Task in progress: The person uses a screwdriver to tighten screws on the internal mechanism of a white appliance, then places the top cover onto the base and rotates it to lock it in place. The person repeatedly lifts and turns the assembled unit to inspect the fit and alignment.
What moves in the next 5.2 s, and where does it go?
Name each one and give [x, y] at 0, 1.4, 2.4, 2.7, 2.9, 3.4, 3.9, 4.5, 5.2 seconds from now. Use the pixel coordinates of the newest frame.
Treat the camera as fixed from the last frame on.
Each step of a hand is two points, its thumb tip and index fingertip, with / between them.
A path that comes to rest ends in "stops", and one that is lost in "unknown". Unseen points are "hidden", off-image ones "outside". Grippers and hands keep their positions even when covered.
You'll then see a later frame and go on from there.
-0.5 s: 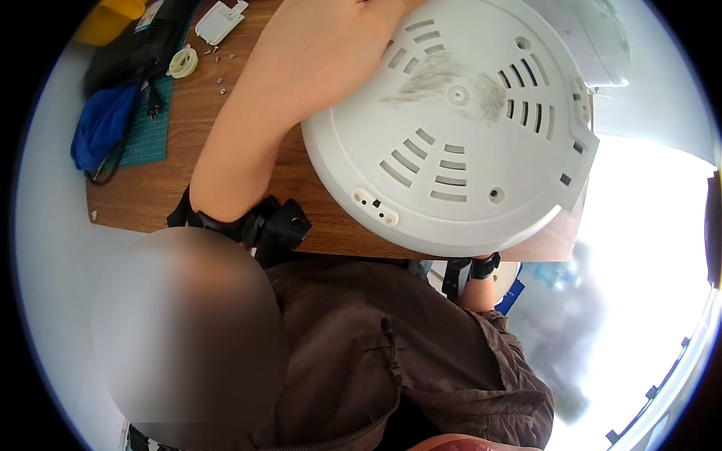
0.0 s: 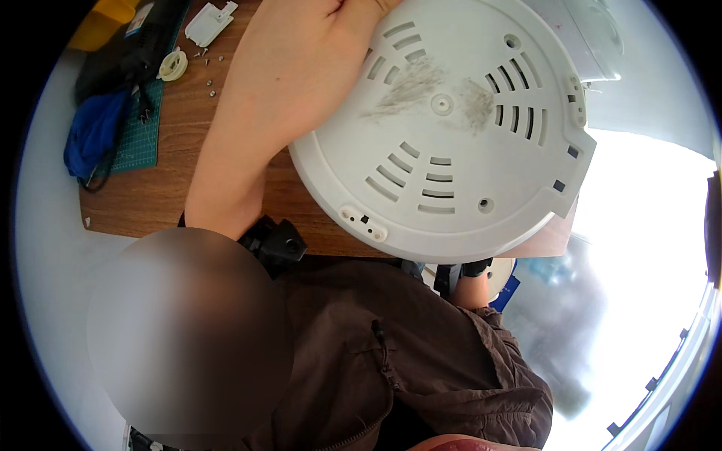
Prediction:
white rice cooker body: [442, 124] [421, 108] [443, 99] [441, 98] [444, 103] [459, 117] [457, 112] [398, 114] [409, 118]
left hand: outside outside outside [542, 4]/[512, 2] outside [531, 51]/[525, 15] [457, 90]/[440, 37] [330, 164]/[311, 115] [348, 165]/[324, 181]

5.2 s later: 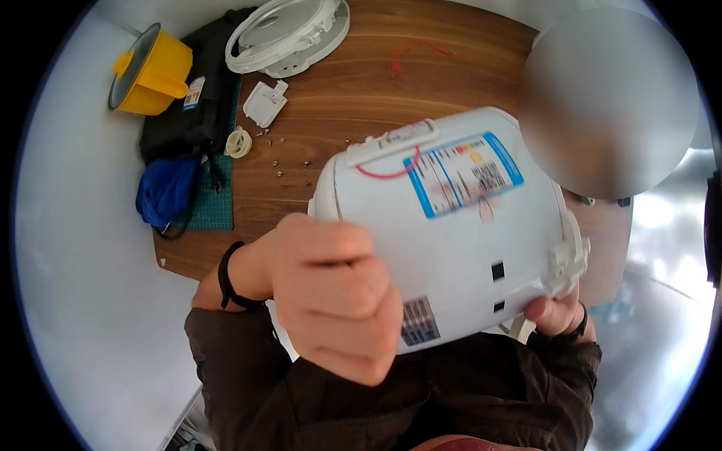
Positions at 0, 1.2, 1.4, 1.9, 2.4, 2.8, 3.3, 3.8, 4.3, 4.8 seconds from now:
white rice cooker body: [449, 228] [461, 202] [463, 203] [462, 202] [456, 202] [455, 201] [446, 189] [482, 193] [427, 168] [409, 159]
left hand: [387, 296]/[365, 313] [400, 224]/[393, 54] [393, 243]/[411, 79] [390, 253]/[403, 87] [374, 265]/[398, 80] [339, 165]/[377, 105] [311, 122]/[371, 105] [280, 151]/[351, 74] [299, 134]/[341, 44] [331, 99]/[355, 42]
right hand: [520, 313]/[513, 217] [465, 315]/[470, 276] [461, 304]/[471, 279] [481, 292]/[485, 280] [481, 298]/[469, 274] [464, 301]/[477, 301] [465, 297]/[471, 288] [631, 203]/[592, 172] [530, 145]/[491, 132] [500, 152]/[474, 165]

